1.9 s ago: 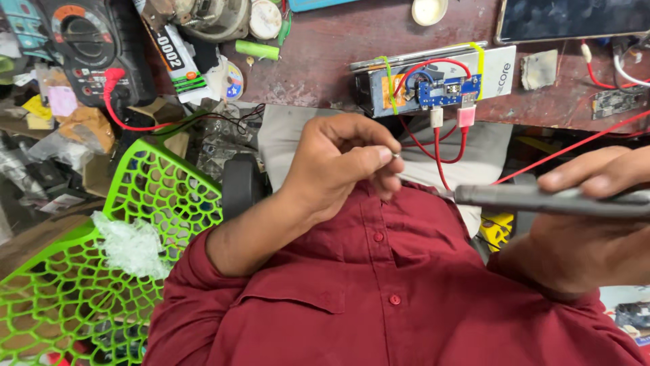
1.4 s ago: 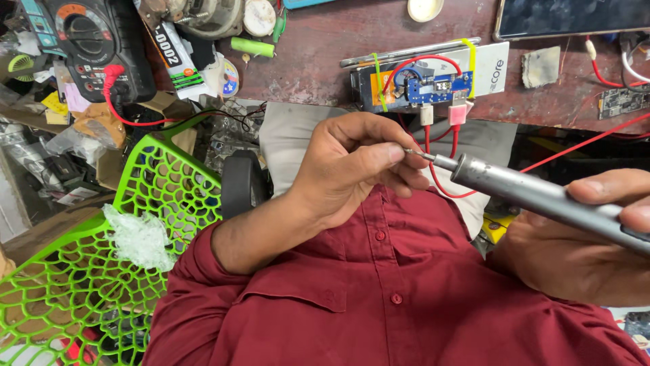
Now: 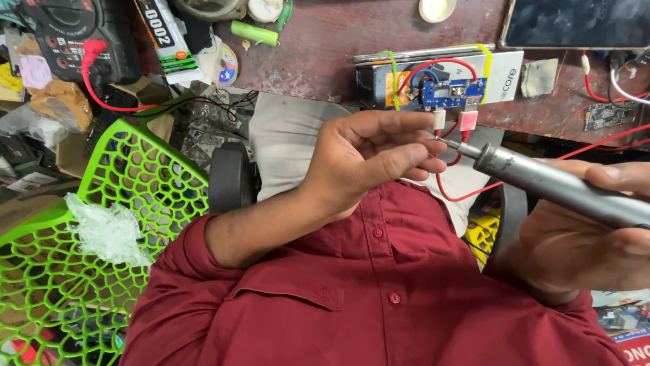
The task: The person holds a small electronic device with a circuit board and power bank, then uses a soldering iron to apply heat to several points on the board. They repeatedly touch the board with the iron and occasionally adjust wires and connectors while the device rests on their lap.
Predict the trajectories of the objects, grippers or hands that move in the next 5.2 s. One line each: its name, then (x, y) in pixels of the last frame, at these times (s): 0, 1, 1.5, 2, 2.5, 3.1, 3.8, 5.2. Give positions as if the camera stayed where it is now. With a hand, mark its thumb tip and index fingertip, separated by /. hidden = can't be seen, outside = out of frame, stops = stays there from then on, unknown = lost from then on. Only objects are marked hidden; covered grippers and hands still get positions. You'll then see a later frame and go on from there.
grey cordless soldering iron: (564, 188) (572, 126) (551, 115) (538, 113) (537, 113) (537, 112) (531, 108) (519, 98)
left hand: (411, 152)/(428, 124) (416, 131)/(419, 104) (390, 119)/(425, 93) (393, 117)/(424, 95) (393, 123)/(425, 95) (395, 122)/(425, 97) stops
right hand: outside/(598, 184) outside/(613, 142) (595, 170)/(601, 110) (586, 161)/(589, 106) (582, 153)/(583, 101) (585, 149)/(578, 108) (581, 137)/(563, 108) (519, 130)/(536, 113)

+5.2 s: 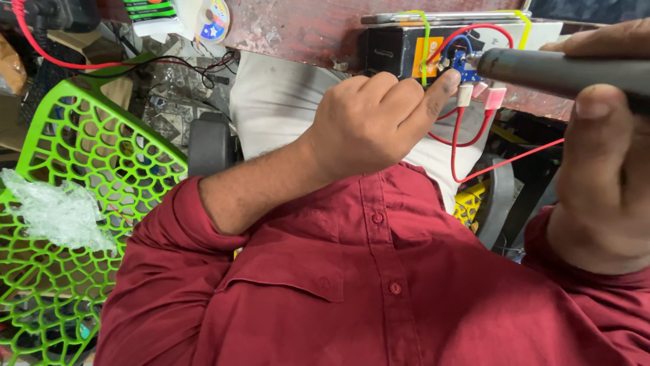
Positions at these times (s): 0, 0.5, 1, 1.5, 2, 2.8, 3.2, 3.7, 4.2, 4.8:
grey cordless soldering iron: (569, 74) (573, 76) (629, 97) (551, 89) (547, 92) (562, 93) (559, 98) (529, 117) (594, 104) (525, 64)
box with blue circuit board strapped on: (460, 53) (461, 53) (468, 55) (467, 56) (468, 57) (478, 49) (471, 50) (463, 59) (460, 62) (456, 65)
red USB cable with pink plugs: (482, 126) (482, 126) (482, 126) (485, 129) (483, 131) (490, 126) (485, 125) (477, 109) (473, 131) (473, 131)
left hand: (421, 98)/(458, 69) (417, 99)/(457, 68) (437, 98)/(454, 71) (431, 90)/(458, 48) (429, 92)/(458, 52) (434, 93)/(465, 57) (432, 91)/(427, 6) (421, 95)/(415, 29) (422, 99)/(413, 38) (419, 98)/(411, 40)
right hand: (566, 110)/(584, 91) (551, 104)/(585, 90) (576, 107)/(627, 98) (474, 100)/(529, 88) (474, 105)/(523, 93) (491, 99)/(529, 96) (487, 104)/(527, 100) (460, 114)/(499, 116) (604, 98)/(593, 76) (502, 56)/(524, 25)

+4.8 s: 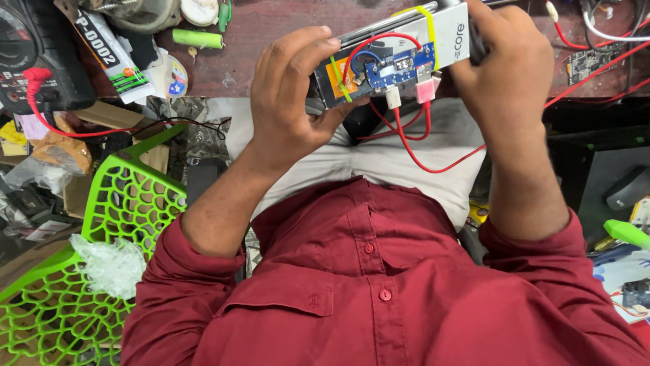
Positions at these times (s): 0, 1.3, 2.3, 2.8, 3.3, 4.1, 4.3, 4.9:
box with blue circuit board strapped on: (391, 59) (393, 45) (392, 37) stops
red USB cable with pink plugs: (428, 122) (418, 119) (386, 97) (405, 101) (415, 109) (435, 121) stops
left hand: (366, 100)/(331, 45) (361, 88)/(324, 24) (366, 135)/(360, 113) (359, 133)/(352, 127) (366, 147)/(356, 141) (395, 157)/(378, 152) (400, 164)/(382, 157) (397, 164)/(378, 158)
right hand: (460, 43)/(469, 7) (419, 103)/(439, 107) (388, 131)/(382, 115) (404, 135)/(395, 119) (390, 145)/(406, 125) (491, 108)/(473, 124) (509, 88)/(494, 76) (557, 107)/(555, 63)

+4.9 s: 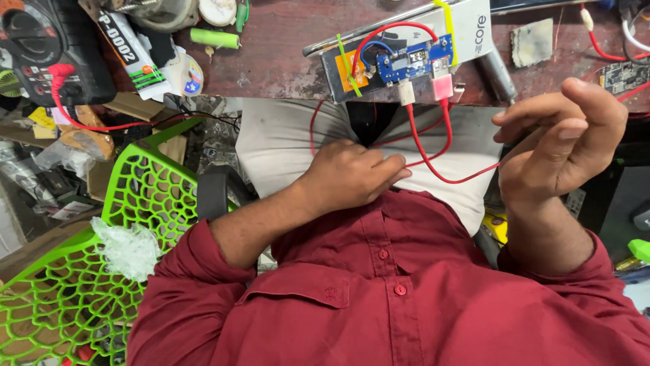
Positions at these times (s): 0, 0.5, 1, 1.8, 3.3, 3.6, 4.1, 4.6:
red USB cable with pink plugs: (449, 137) (448, 137) (449, 136) (446, 138) (608, 115) (575, 135) (569, 118) (550, 115)
left hand: (407, 175)/(388, 169) (403, 171)/(383, 163) (399, 168)/(385, 158) (402, 164)/(390, 151) (366, 96)/(355, 56) stops
right hand: (574, 133)/(575, 86) (460, 105)/(470, 111) (436, 110)/(454, 107) (458, 115)/(474, 108) (549, 293)/(565, 270) (435, 317)/(457, 301) (467, 312)/(469, 281) (451, 330)/(465, 287)

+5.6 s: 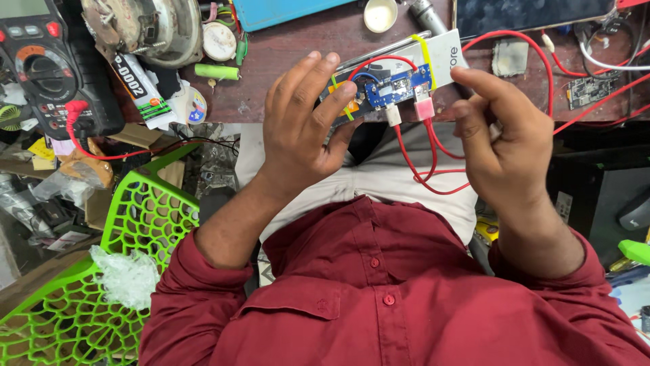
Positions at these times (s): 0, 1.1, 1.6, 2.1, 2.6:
red USB cable with pink plugs: (528, 41) (543, 120) (539, 154) (468, 173) (444, 144)
left hand: (360, 117)/(350, 85) (354, 119)/(346, 88) (358, 163)/(356, 164) (398, 168)/(406, 147) (400, 158)/(395, 145)
right hand: (459, 106)/(456, 94) outside outside (513, 162)/(502, 139) (428, 154)/(420, 138)

